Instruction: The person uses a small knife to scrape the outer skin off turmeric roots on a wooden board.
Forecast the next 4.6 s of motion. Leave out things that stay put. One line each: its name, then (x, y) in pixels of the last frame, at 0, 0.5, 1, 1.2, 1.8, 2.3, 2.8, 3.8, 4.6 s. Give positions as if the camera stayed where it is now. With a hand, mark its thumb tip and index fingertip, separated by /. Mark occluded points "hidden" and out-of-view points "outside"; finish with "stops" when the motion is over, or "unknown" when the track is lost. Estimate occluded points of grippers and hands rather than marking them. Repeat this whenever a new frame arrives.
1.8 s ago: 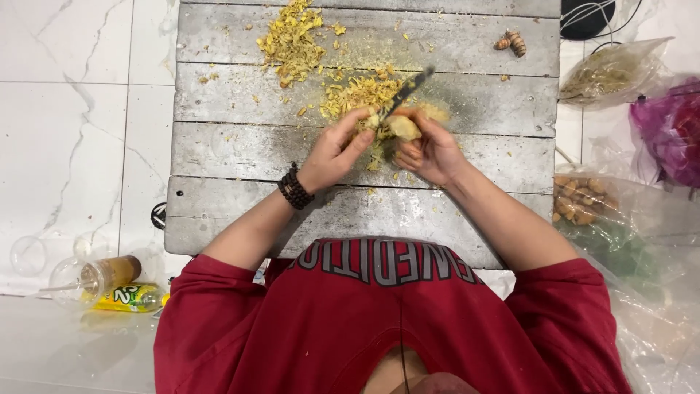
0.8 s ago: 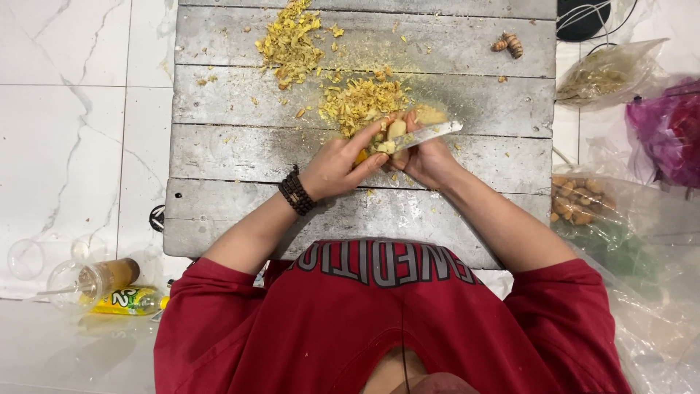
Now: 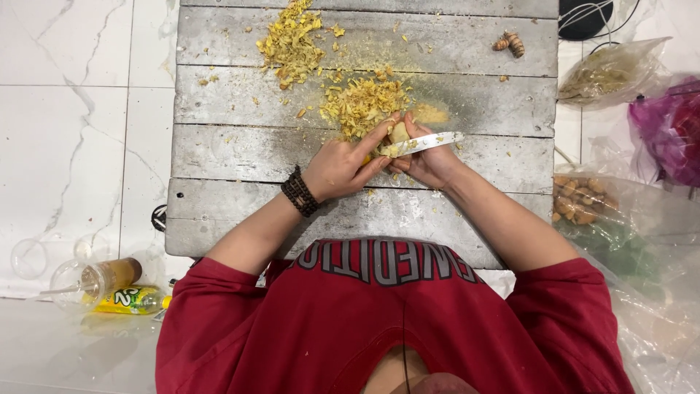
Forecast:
small knife with yellow handle: (402, 148) (403, 144) (402, 143) (406, 134) (399, 130) (401, 143) (403, 123) (403, 124) (406, 127)
left hand: (383, 157)/(393, 118) (383, 156)/(393, 119) (384, 155)/(395, 117) (386, 149)/(397, 116) (379, 145)/(385, 105) (381, 154)/(391, 117) (375, 143)/(390, 113) stops
right hand: (408, 110)/(391, 133) (408, 108)/(400, 144) (407, 115)/(386, 131) (408, 119)/(390, 133) (407, 119)/(388, 129) (401, 123)/(389, 128) (397, 129)/(390, 142) (398, 131)/(390, 141) (399, 130)/(389, 132)

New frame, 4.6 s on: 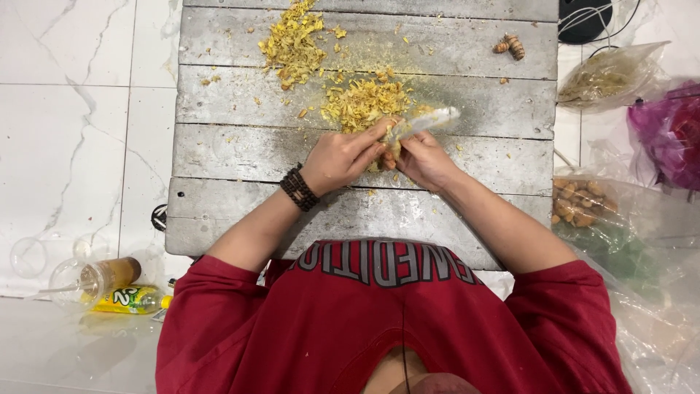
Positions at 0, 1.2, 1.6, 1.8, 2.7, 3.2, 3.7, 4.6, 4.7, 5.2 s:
small knife with yellow handle: (407, 128) (402, 140) (401, 142) (402, 124) (401, 144) (405, 126) (402, 137) stops
right hand: (399, 130)/(389, 132) (404, 116)/(389, 132) (408, 115)/(394, 131) (403, 122)/(391, 135) (406, 113)/(393, 134) (401, 126)/(390, 134) (405, 116)/(386, 132) stops

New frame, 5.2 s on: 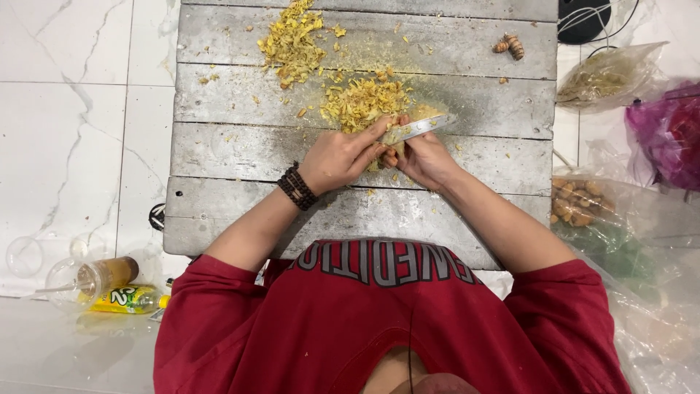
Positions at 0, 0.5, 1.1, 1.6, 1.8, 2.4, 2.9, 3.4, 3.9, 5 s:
small knife with yellow handle: (404, 132) (404, 135) (405, 132) (403, 132) (404, 132) (402, 140) (400, 149) (396, 130) (397, 117) (394, 134)
pale yellow partly peeled root: (397, 141) (396, 140) (398, 141) (398, 143) (397, 142) (396, 137) (396, 138) (391, 129) (388, 137) (386, 130)
left hand: (381, 145)/(396, 112) (378, 146)/(391, 116) (379, 147)/(394, 114) (376, 143)/(390, 115) (378, 142)/(394, 116) (377, 148)/(392, 118) (377, 155)/(390, 117) (372, 144)/(382, 108) (370, 136)/(385, 111) (370, 142)/(383, 110)
right hand: (404, 117)/(389, 128) (403, 116)/(390, 133) (409, 117)/(389, 128) (402, 119)/(389, 137) (401, 118)/(389, 131) (408, 114)/(393, 133) (406, 114)/(392, 129) (402, 128)/(385, 111) (396, 136)/(383, 127) (397, 137)/(381, 115)

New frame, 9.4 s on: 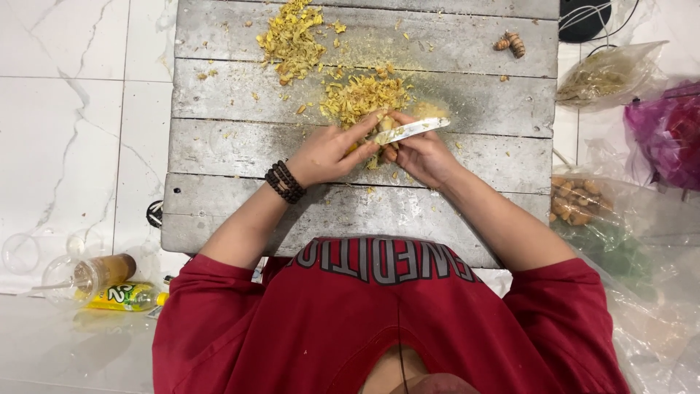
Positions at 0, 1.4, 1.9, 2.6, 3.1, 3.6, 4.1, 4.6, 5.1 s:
small knife with yellow handle: (397, 132) (396, 116) (396, 132) (397, 123) (396, 136) (395, 133) (394, 115) (396, 115) (396, 129)

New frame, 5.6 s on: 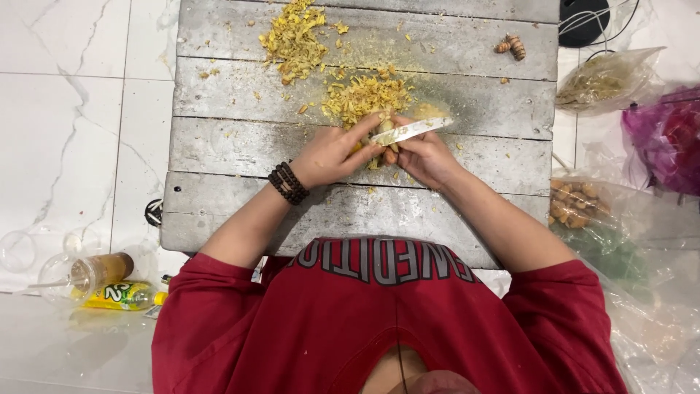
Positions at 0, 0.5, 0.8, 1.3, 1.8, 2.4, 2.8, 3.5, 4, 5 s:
small knife with yellow handle: (397, 134) (399, 132) (397, 138) (401, 119) (399, 125) (397, 118) (396, 119) (394, 137) (396, 130) (398, 124)
left hand: (376, 144)/(387, 113) (377, 142)/(387, 111) (374, 144)/(387, 111) (373, 138)/(388, 114) (375, 138)/(389, 112) (370, 132)/(384, 108) (367, 131)/(380, 108) (371, 140)/(381, 110) stops

